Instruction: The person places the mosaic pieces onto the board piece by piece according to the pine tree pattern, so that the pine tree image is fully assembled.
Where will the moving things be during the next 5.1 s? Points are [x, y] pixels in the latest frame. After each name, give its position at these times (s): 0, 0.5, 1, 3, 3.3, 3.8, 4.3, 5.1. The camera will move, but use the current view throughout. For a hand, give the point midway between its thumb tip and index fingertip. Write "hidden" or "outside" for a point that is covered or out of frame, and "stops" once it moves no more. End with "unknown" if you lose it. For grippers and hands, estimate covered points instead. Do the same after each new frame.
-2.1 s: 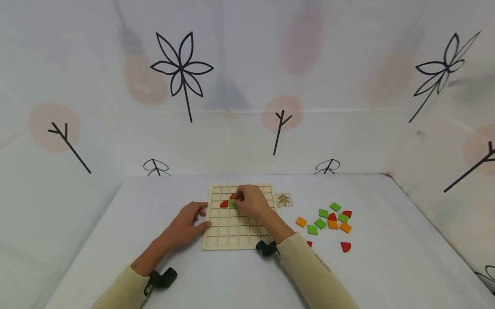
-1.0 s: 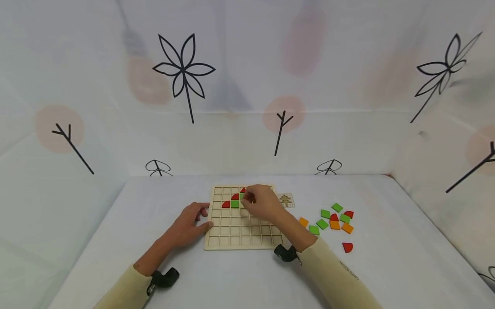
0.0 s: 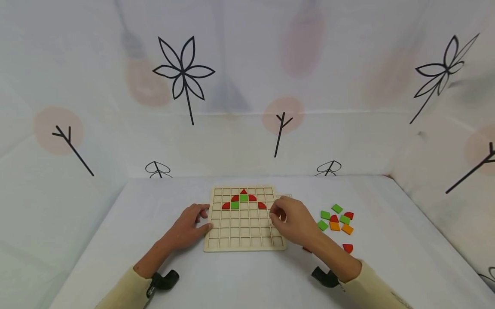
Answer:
orange square mosaic tile: [303, 223] [303, 223] [303, 223] [303, 221] [303, 221] [303, 221] [296, 219] [277, 211]
right hand: [278, 218] [301, 220] [310, 216] [307, 226] [307, 225] [308, 224] [301, 221] [283, 211]

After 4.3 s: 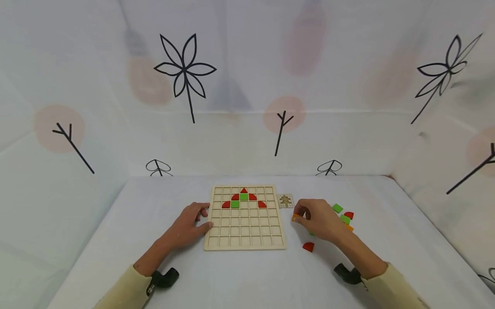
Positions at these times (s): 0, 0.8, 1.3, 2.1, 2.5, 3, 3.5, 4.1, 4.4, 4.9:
orange square mosaic tile: [296, 218] [277, 210] [265, 205] [249, 195] [244, 197] [244, 203] stops
right hand: [302, 220] [284, 210] [271, 205] [254, 193] [251, 196] [251, 200] [251, 202] [251, 203] [253, 203] [258, 202]

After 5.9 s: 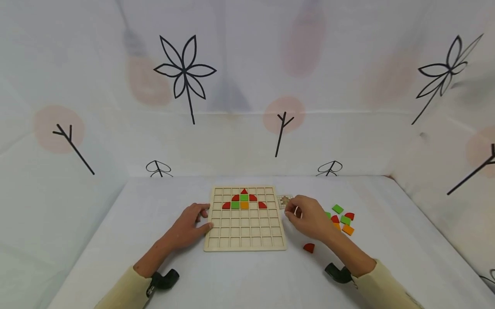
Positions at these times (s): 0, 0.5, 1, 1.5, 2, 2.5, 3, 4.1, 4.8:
green square mosaic tile: [315, 231] [315, 231] [315, 231] [313, 230] [313, 232] [309, 229] [301, 226] [275, 214] [260, 205]
right hand: [293, 215] [308, 224] [317, 230] [320, 234] [319, 235] [316, 231] [308, 226] [282, 214] [266, 204]

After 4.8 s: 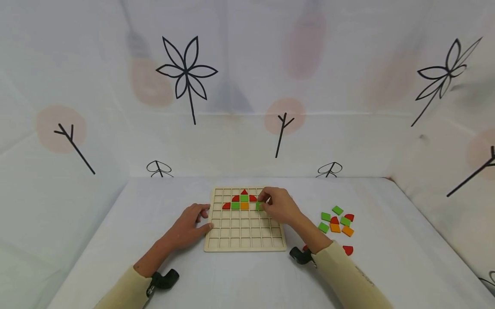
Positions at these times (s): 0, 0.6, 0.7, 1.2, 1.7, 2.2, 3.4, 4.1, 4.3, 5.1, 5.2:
right hand: [266, 205] [260, 204] [260, 204] [261, 204] [261, 205] [262, 206] [286, 224] [304, 241] [308, 245] [315, 252] [316, 252]

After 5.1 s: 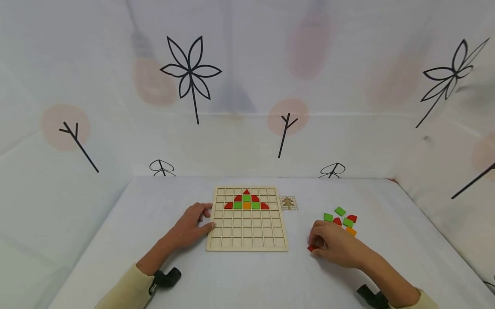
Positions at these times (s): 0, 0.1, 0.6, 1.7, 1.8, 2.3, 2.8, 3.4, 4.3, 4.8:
red quarter-circle mosaic tile: [312, 248] [312, 248] [313, 248] [306, 244] [304, 243] [296, 237] [285, 228] [270, 220] [256, 212] [256, 213]
right hand: [318, 253] [318, 253] [320, 253] [314, 246] [313, 245] [306, 240] [295, 231] [278, 221] [265, 213] [263, 212]

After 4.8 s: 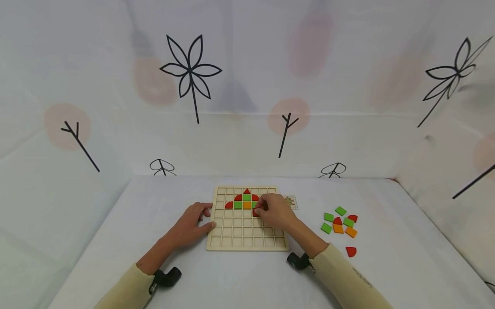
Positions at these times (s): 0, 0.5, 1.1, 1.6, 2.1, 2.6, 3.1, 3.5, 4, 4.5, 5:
right hand: [263, 212] [263, 212] [266, 214] [278, 219] [296, 225] [314, 232] [335, 238] [347, 243] [360, 250] [360, 254] [357, 250]

